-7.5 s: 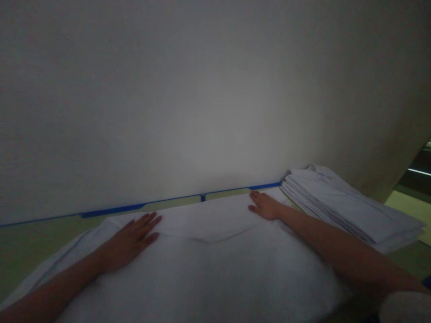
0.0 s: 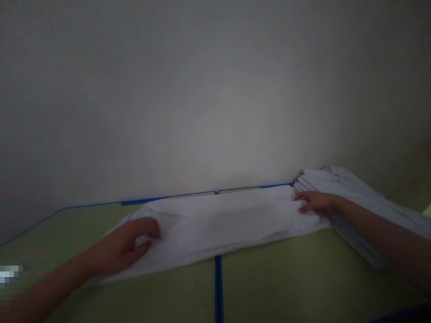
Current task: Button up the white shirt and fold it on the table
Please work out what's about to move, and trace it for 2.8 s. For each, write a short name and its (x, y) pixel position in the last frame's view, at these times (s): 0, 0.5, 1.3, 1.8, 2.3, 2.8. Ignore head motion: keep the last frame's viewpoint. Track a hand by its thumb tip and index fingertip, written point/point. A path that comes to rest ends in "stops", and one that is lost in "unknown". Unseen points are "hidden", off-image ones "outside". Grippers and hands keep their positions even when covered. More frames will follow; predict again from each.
white shirt: (205, 230) (212, 226) (211, 228) (205, 244) (214, 247) (216, 245)
left hand: (141, 254)/(149, 249) (211, 243)/(214, 212) unknown
right hand: (303, 212)/(296, 203) (310, 207)/(300, 195) (280, 209)/(280, 195) (289, 222)/(286, 204) (292, 226)/(288, 207) (329, 221)/(329, 218)

